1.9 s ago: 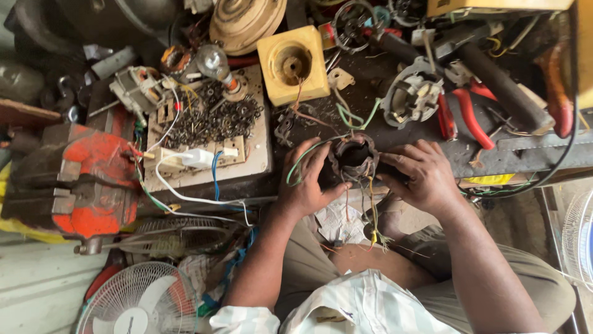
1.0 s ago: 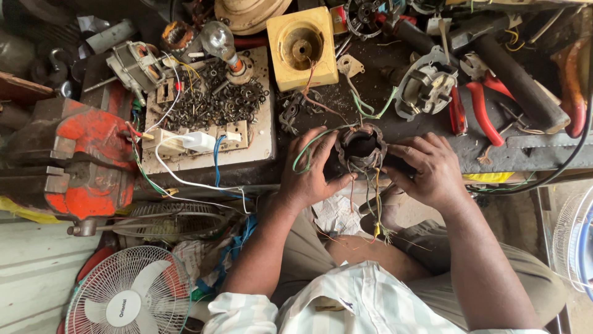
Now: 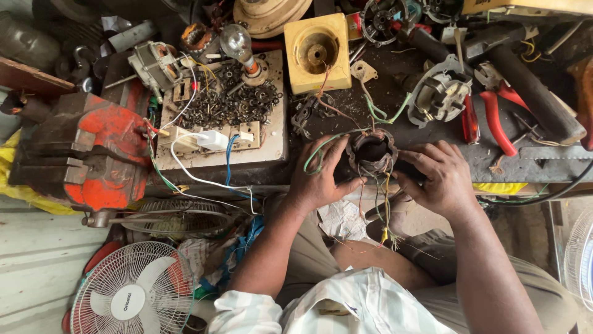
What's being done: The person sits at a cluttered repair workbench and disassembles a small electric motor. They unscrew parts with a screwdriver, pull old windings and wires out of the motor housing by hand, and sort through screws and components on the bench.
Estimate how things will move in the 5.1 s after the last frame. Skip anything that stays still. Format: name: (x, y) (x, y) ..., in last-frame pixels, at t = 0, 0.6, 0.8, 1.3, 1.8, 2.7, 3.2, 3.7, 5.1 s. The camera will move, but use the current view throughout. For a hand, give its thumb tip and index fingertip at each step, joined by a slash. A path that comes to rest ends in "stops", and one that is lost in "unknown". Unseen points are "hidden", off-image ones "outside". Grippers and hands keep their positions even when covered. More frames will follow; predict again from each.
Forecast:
left hand: (363, 182)/(344, 134) (364, 183)/(346, 134) (364, 183)/(347, 134) (365, 183)/(348, 135) (366, 184)/(348, 134) (362, 184)/(366, 149) (363, 182)/(363, 154) (364, 180)/(363, 153) (371, 170)/(372, 159)
right hand: (397, 175)/(399, 154) (399, 179)/(417, 168) (387, 188)/(409, 175) (395, 178)/(405, 174) (397, 175)/(406, 176) (408, 165)/(404, 167) (418, 162)/(407, 161) (424, 160)/(410, 157) (401, 182)/(412, 164)

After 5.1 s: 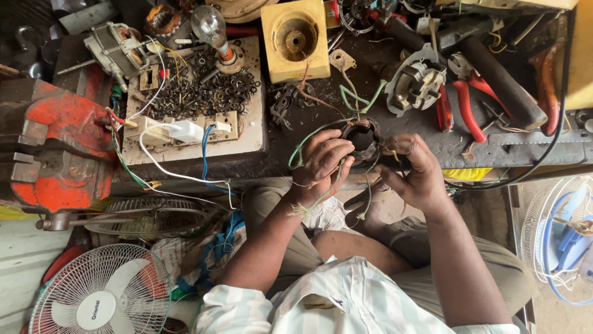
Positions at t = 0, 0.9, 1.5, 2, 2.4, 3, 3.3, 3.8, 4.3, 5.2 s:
dark round motor stator with loose wires: (359, 141) (362, 140) (359, 141) (358, 142) (364, 155) (365, 151) (363, 145) (362, 140) (363, 141) (365, 145)
left hand: (350, 158)/(351, 147) (352, 158)/(354, 146) (368, 163)/(336, 123) (367, 170)/(338, 118) (361, 172)/(350, 128) (364, 174)/(349, 125) (365, 171)/(347, 118) (368, 167)/(344, 114) (368, 169)/(346, 118) (367, 174)/(346, 119)
right hand: (379, 169)/(390, 151) (392, 150)/(395, 145) (393, 157)/(395, 154) (389, 164)/(395, 157) (392, 176)/(396, 172) (388, 176)/(397, 168) (387, 170)/(395, 164) (384, 171)/(392, 159) (406, 189)/(404, 163) (430, 141)/(431, 132)

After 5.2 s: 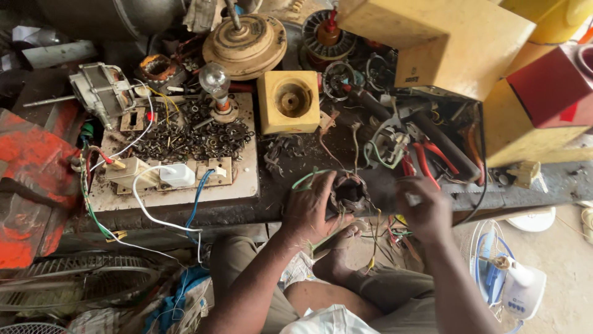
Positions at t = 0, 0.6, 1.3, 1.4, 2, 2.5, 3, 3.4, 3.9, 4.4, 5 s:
small hammer with black grip: (374, 106) (378, 105) (363, 63) (377, 40) (428, 288) (420, 237) (393, 215) (392, 203) (430, 216) (401, 202) (391, 197)
right hand: (400, 189)/(401, 182) (369, 112)/(384, 103) (367, 71)/(366, 72) (381, 52)/(383, 41) (411, 272)/(412, 249) (404, 257)/(420, 235) (390, 225)/(397, 202) (392, 216)/(396, 195) (417, 226)/(419, 200) (388, 211)/(392, 193) (394, 209)/(396, 188)

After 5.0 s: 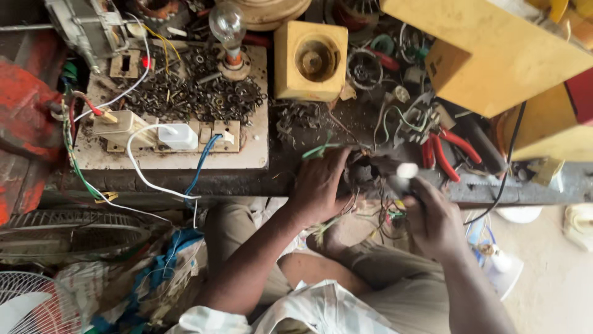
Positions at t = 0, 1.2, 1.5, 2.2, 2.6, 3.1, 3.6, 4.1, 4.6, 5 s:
dark round motor stator with loose wires: (362, 172) (361, 170) (358, 169) (360, 170) (362, 170) (360, 172) (352, 171) (361, 175) (348, 175) (352, 174)
small hammer with black grip: (410, 186) (531, 185) (501, 175) (482, 187) stops
left hand: (357, 199)/(347, 145) (358, 191)/(347, 161) (358, 191)/(351, 162) (360, 197)/(359, 150) (358, 197)/(363, 148) (355, 195)/(361, 153) (346, 198)/(351, 154) (364, 195)/(355, 162) (362, 196)/(341, 169) (353, 202)/(340, 169)
right hand: (410, 199)/(415, 176) (516, 203)/(541, 186) (489, 194)/(499, 186) (438, 205)/(448, 201) (402, 163)/(409, 158) (401, 167)/(410, 167) stops

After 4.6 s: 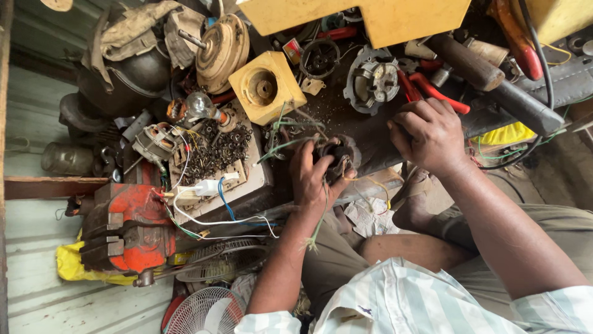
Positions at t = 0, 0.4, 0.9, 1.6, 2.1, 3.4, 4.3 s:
dark round motor stator with loose wires: (337, 158) (339, 155) (334, 156) (347, 151) stops
left hand: (356, 173)/(333, 154) (350, 182)/(328, 156) (328, 198)/(311, 140) (329, 148)/(324, 145) (336, 150)/(326, 137) (335, 153)/(325, 136) (328, 139)/(322, 122)
right hand: (393, 126)/(397, 122) (393, 126)/(398, 122) (404, 119)/(410, 121) (408, 115)/(413, 115) (407, 117)/(411, 118) (355, 134)/(353, 128) (352, 132)/(350, 127)

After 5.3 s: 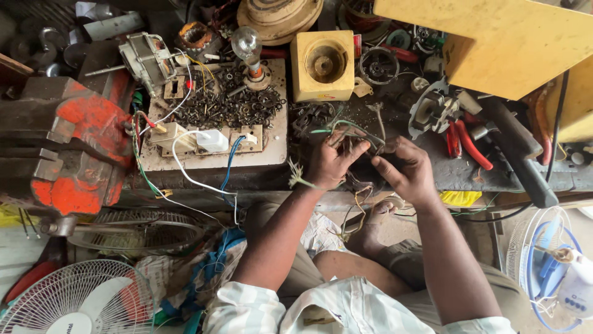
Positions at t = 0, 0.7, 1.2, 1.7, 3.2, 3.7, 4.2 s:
dark round motor stator with loose wires: (363, 160) (372, 163) (377, 160) stops
left hand: (365, 146)/(365, 138) (386, 202)/(353, 138) (385, 188)/(360, 135) (391, 187)/(370, 132) (380, 191)/(373, 136) stops
right hand: (375, 162)/(380, 156) (385, 147)/(390, 150) (390, 147)/(389, 148) (398, 144)/(397, 148) (389, 152)/(396, 159) (408, 146)/(409, 135) (400, 157)/(402, 153)

